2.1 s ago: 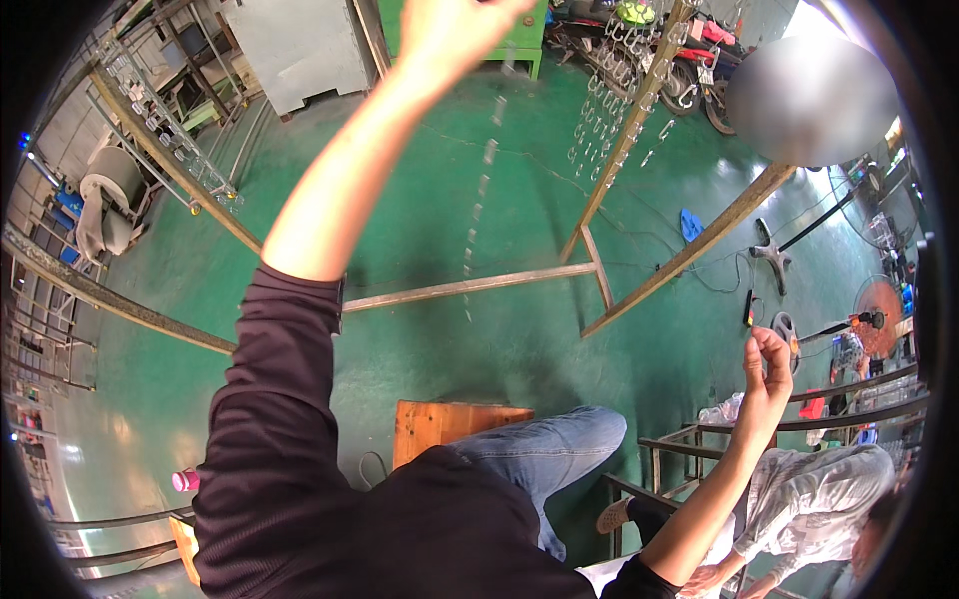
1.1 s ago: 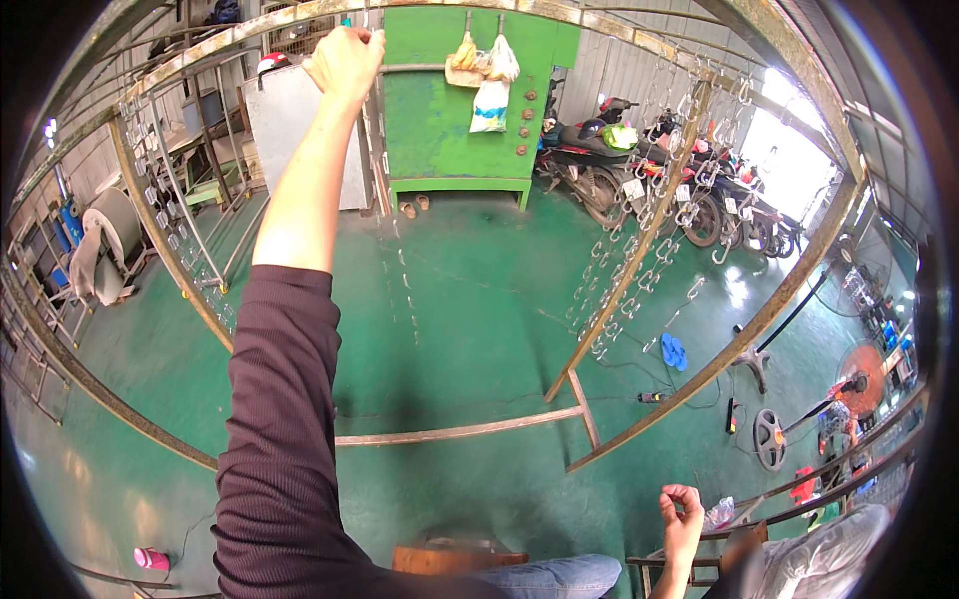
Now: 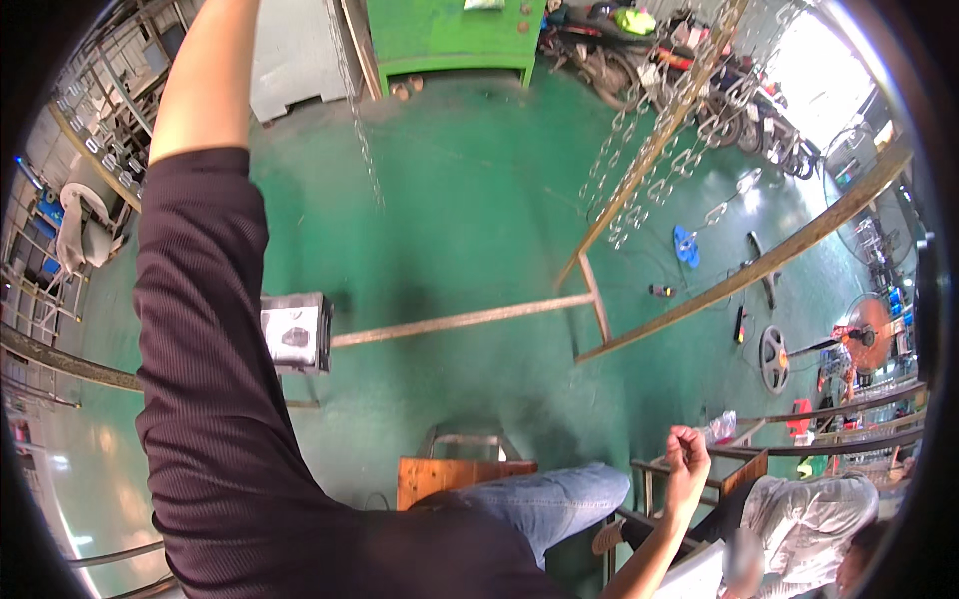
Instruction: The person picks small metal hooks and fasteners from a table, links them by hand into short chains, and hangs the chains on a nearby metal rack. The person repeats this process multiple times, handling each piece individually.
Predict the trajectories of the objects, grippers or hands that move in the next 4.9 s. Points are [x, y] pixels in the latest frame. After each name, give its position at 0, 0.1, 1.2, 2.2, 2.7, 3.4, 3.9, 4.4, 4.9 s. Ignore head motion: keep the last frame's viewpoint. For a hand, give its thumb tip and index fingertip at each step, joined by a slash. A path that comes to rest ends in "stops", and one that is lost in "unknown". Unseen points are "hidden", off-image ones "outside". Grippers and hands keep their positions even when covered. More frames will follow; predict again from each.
short chain of hooks and clips: hidden hidden [603, 442] [605, 445] [602, 440] [602, 443] [598, 441] [596, 417] [591, 389]
small hook and clip segment: hidden hidden hidden hidden hidden hidden [377, 199] [507, 296] hidden
right hand: [671, 436]/[673, 431] [666, 439]/[668, 434] [632, 451]/[632, 448] [629, 455]/[629, 453] [625, 452]/[625, 450] [626, 457]/[626, 454] [621, 442]/[621, 439] [568, 350]/[575, 346] [612, 383]/[619, 374]

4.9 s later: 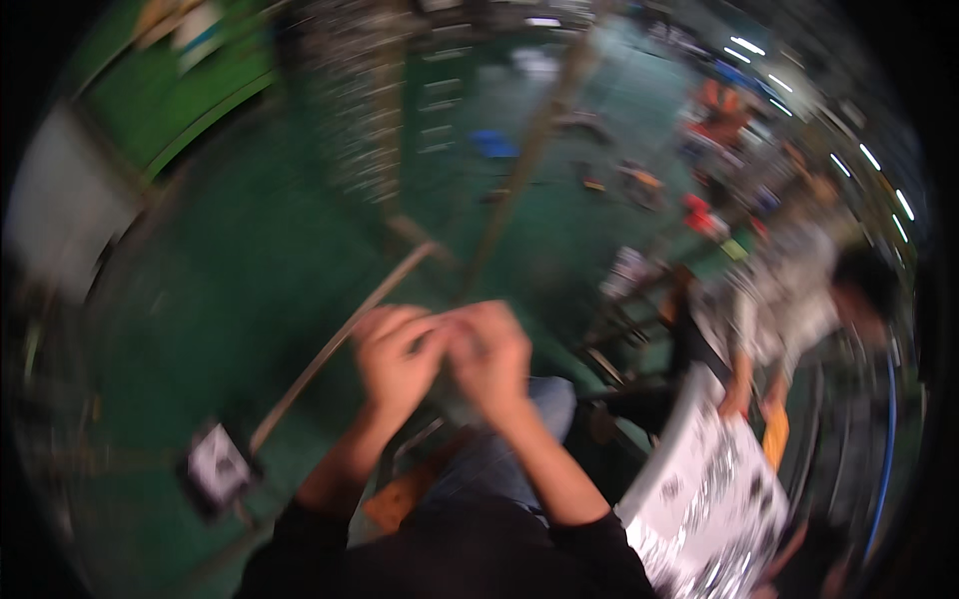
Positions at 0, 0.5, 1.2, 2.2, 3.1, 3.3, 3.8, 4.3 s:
long chain of metal hooks: [119, 265] [124, 275] [121, 250] [121, 248] [96, 249] hidden hidden hidden
short chain of hooks and clips: [448, 347] [411, 324] [451, 327] [451, 332] [467, 365] [517, 378] [684, 439] [726, 486]
wire hook with clip: hidden hidden hidden [177, 286] [378, 276] [491, 275] [749, 392] [786, 459]
left hand: [440, 333]/[433, 325] [302, 321]/[287, 307] [189, 291]/[177, 298] [182, 283]/[181, 286] [385, 275]/[399, 269] [503, 279]/[513, 280] [761, 398]/[751, 399] [788, 469]/[781, 469]
right hand: [455, 333]/[453, 321] [437, 318]/[442, 318] [470, 320]/[476, 321] [473, 326]/[478, 325] [484, 361]/[489, 356] [537, 374]/[542, 367] [700, 431]/[703, 429] [735, 476]/[740, 477]

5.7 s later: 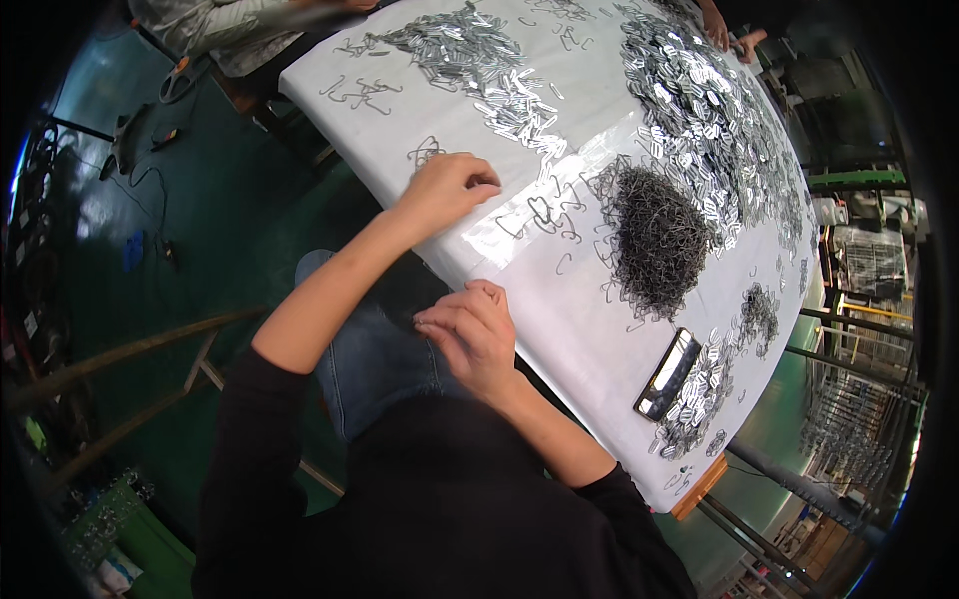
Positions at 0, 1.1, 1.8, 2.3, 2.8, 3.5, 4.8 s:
short chain of hooks and clips: [418, 326] [442, 299] [458, 298] [442, 307] [433, 297] [441, 295] [441, 328]
small wire hook: hidden hidden hidden [581, 182] [500, 237] [448, 288] hidden
left hand: [490, 191]/[488, 183] [444, 275]/[440, 266] [447, 291]/[447, 279] [428, 300]/[429, 287] [424, 301]/[426, 284] [426, 301]/[418, 274] [537, 191]/[540, 178]
right hand: [421, 325]/[424, 317] [444, 304]/[450, 299] [498, 286]/[506, 275] [582, 191]/[586, 195] [508, 249]/[507, 246] [443, 296]/[448, 291] [443, 337]/[447, 330]

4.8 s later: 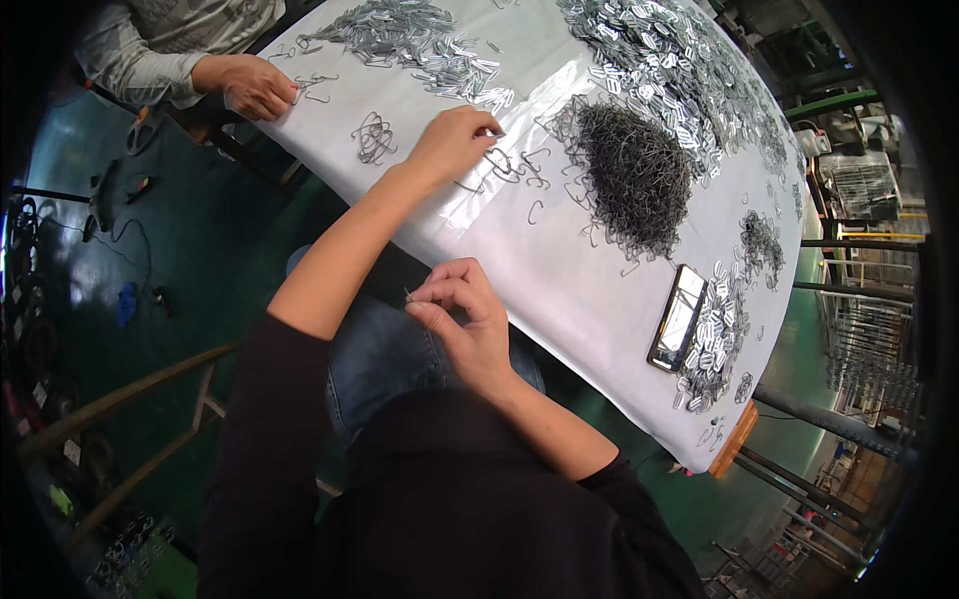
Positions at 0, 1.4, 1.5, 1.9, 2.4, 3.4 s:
short chain of hooks and clips: [409, 299] [419, 277] [417, 274] [405, 291] [402, 275] [427, 324]
small wire hook: hidden [546, 132] [546, 132] [499, 174] [406, 255] hidden
left hand: [493, 145]/[493, 132] [405, 282]/[403, 272] [405, 281]/[402, 271] [399, 282]/[396, 273] [393, 279]/[390, 263] [497, 105]/[491, 101]
right hand: [413, 309]/[416, 300] [546, 159]/[550, 151] [547, 159]/[550, 151] [508, 178]/[510, 175] [407, 262]/[407, 258] [417, 306]/[418, 292]

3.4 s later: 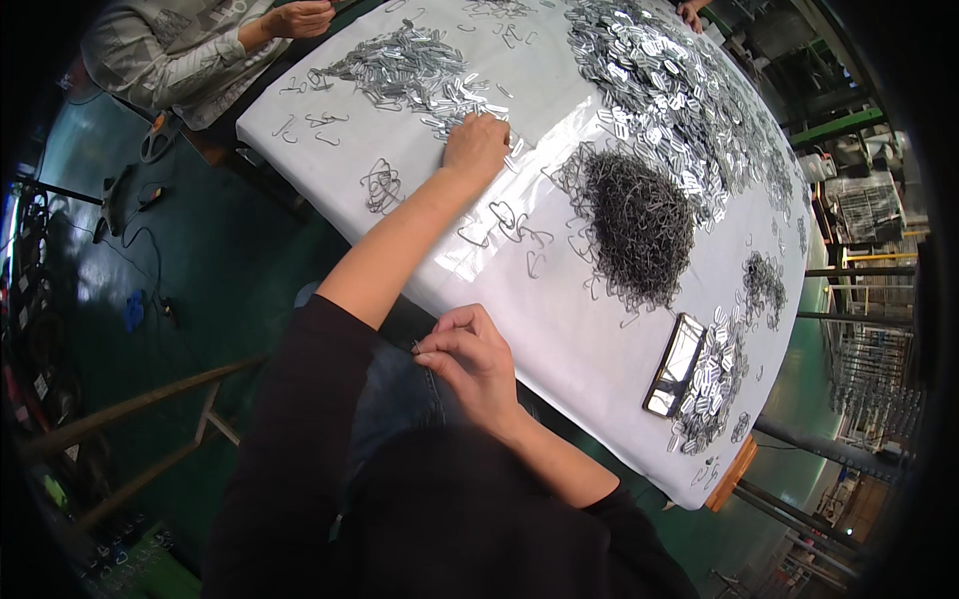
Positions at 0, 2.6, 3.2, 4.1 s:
short chain of hooks and clips: [429, 377] [404, 349] [404, 346] [414, 352]
small wire hook: hidden [624, 321] [420, 348] hidden
left hand: [505, 150]/[499, 146] [377, 349]/[374, 338] [396, 350]/[394, 336] [436, 196]/[437, 181]
right hand: [420, 359]/[421, 347] [631, 325]/[632, 318] [422, 353]/[417, 349] [416, 365]/[420, 353]

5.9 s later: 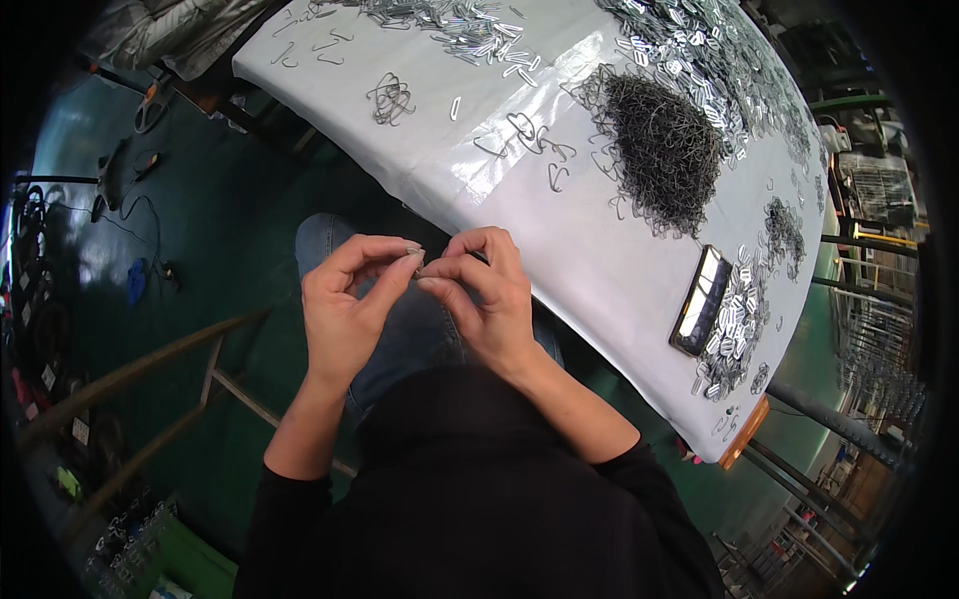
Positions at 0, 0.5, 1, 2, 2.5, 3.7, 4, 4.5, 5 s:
short chain of hooks and clips: [418, 276] [417, 267] [417, 258] [422, 267] [425, 261] [430, 250] [433, 254] [443, 264] [436, 252]
small wire hook: hidden hidden hidden [583, 106] [579, 140] [448, 243] hidden hidden hidden
flat silver clip: [456, 108] [456, 108] [456, 108] [456, 108] [456, 108] [456, 108] [454, 131] [452, 185] [435, 233]
left hand: [407, 262]/[408, 246] [408, 270]/[405, 253] [407, 265]/[404, 249] [417, 273]/[415, 261] [421, 265]/[420, 252] [427, 141]/[422, 128] [455, 107]/[453, 96] [444, 184]/[449, 172] [424, 238]/[427, 225]
right hand: [424, 287]/[432, 273] [434, 279]/[443, 256] [592, 168]/[601, 166] [587, 103]/[597, 102] [580, 138]/[585, 137] [439, 258]/[450, 245] [438, 265]/[448, 253] [447, 262]/[456, 249] [437, 261]/[447, 247]

